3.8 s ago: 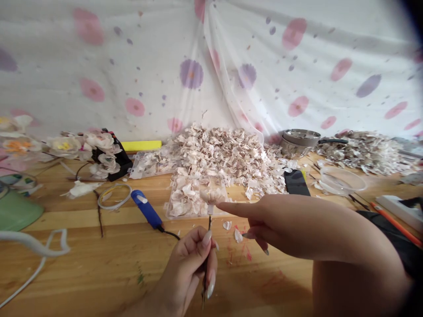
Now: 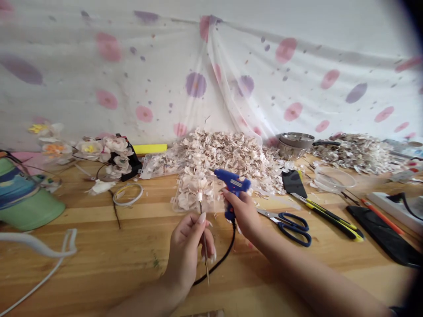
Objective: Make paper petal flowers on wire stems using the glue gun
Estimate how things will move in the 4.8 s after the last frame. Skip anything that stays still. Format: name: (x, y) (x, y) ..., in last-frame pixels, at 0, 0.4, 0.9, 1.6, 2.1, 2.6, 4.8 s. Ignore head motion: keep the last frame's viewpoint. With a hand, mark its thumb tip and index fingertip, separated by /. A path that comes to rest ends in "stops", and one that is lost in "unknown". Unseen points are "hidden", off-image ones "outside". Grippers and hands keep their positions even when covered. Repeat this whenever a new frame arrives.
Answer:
paper flower on wire stem: (200, 199) (202, 199) (205, 201) (207, 202) (206, 202) (207, 202) (245, 260)
blue glue gun: (233, 185) (235, 213) (232, 226) (234, 227) (234, 227) (235, 227) (145, 222)
left hand: (206, 214)/(207, 228) (209, 210)/(207, 224) (213, 212)/(209, 229) (215, 214)/(211, 230) (214, 214)/(211, 230) (214, 214)/(211, 231) (231, 294)/(230, 306)
right hand: (221, 189)/(222, 197) (228, 222)/(230, 221) (224, 231)/(232, 235) (225, 230)/(236, 236) (225, 230)/(235, 236) (227, 231)/(236, 237) (159, 233)/(158, 224)

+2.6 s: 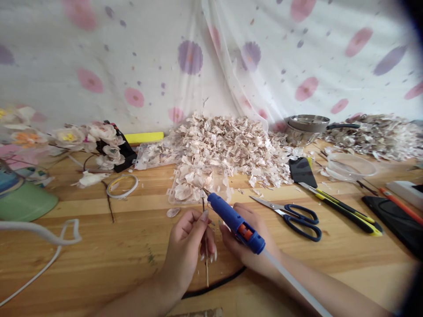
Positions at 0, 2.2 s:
paper flower on wire stem: (203, 196) (246, 270)
blue glue gun: (235, 223) (137, 217)
left hand: (211, 210)/(208, 228) (227, 314)/outside
right hand: (226, 227)/(237, 235) (153, 228)/(152, 218)

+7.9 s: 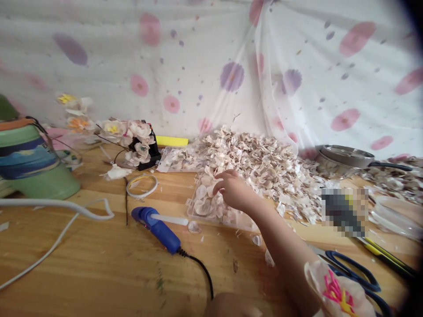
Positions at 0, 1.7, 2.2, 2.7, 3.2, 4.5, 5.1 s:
pale paper petal: hidden hidden (228, 196) (253, 207) (257, 242) (254, 256) (250, 257)
right hand: (224, 192)/(213, 197) (234, 179)/(232, 183) (222, 190)/(228, 196) (261, 210)/(264, 219) (260, 248)/(264, 266) (252, 264)/(261, 282) (250, 264)/(260, 278)

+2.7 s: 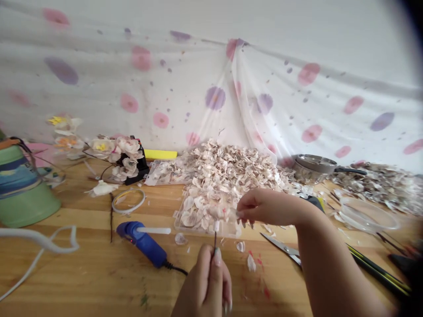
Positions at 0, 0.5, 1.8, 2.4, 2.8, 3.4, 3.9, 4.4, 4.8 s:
paper flower on wire stem: (217, 226) (215, 219) (223, 225) (223, 225) (220, 224) (223, 225) (220, 224) (219, 223) (229, 231)
pale paper petal: (233, 214) (237, 245) (234, 260) (232, 261) (235, 261) (236, 267) (236, 265) (237, 259) (239, 260)
left hand: (222, 250)/(225, 280) (226, 236)/(224, 252) (240, 244)/(230, 259) (239, 255)/(231, 263) (235, 253)/(226, 261) (238, 253)/(235, 254) (237, 251)/(231, 261) (239, 249)/(234, 258) (241, 256)/(240, 250)
right hand: (240, 216)/(243, 224) (238, 251)/(243, 268) (232, 267)/(241, 283) (230, 267)/(241, 280) (229, 267)/(236, 278) (233, 271)/(236, 280) (237, 262)/(234, 277) (237, 259)/(232, 262) (239, 256)/(237, 268)

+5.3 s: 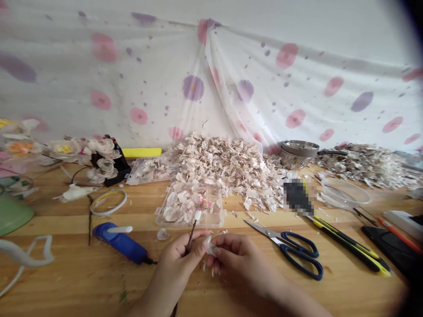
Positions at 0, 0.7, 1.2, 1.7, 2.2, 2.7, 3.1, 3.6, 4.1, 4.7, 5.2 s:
paper flower on wire stem: (198, 216) (191, 211) (208, 223) (201, 219) (198, 218) (203, 220) (210, 224) (198, 221) (203, 223) (215, 233) (215, 235)
pale paper petal: (210, 247) (201, 246) (217, 255) (218, 256) (215, 251) (219, 263) (222, 271) (218, 254) (221, 247) (242, 220) (242, 221)
left hand: (210, 237)/(209, 233) (203, 235)/(200, 237) (225, 251)/(220, 257) (219, 251)/(209, 256) (213, 243)/(211, 247) (216, 255)/(210, 262) (219, 251)/(214, 268) (212, 252)/(206, 264) (211, 241)/(214, 260) (215, 246)/(217, 270) (220, 254)/(215, 272)
right hand: (207, 248)/(205, 259) (216, 246)/(210, 242) (212, 258)/(206, 236) (220, 246)/(223, 249) (213, 259)/(213, 263) (223, 273)/(224, 277) (224, 275)/(229, 287) (223, 245)/(223, 264) (224, 240)/(229, 247) (249, 214)/(249, 226) (248, 214)/(250, 227)

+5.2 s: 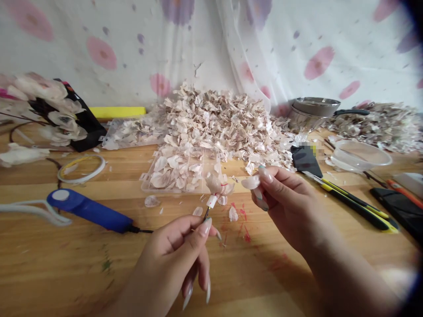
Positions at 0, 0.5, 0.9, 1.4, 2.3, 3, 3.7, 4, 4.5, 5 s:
paper flower on wire stem: (212, 201) (214, 204) (215, 206) (216, 206) (218, 208) (221, 211) (214, 204) (210, 204) (207, 200) (210, 203)
pale paper petal: (251, 182) (233, 206) (225, 203) (228, 197) (228, 196) (234, 199) (225, 194) (220, 195) (215, 186) (215, 187)
left hand: (220, 223)/(212, 241) (222, 225)/(215, 249) (219, 226)/(216, 252) (218, 227)/(219, 249) (219, 229)/(218, 255) (221, 231)/(224, 256) (214, 221)/(212, 246) (210, 221)/(211, 247) (207, 218)/(215, 240) (215, 221)/(216, 244)
right hand: (260, 173)/(261, 190) (238, 200)/(244, 209) (232, 199)/(237, 208) (235, 195)/(241, 202) (238, 191)/(241, 199) (245, 185)/(250, 183) (309, 178)/(330, 154) unknown

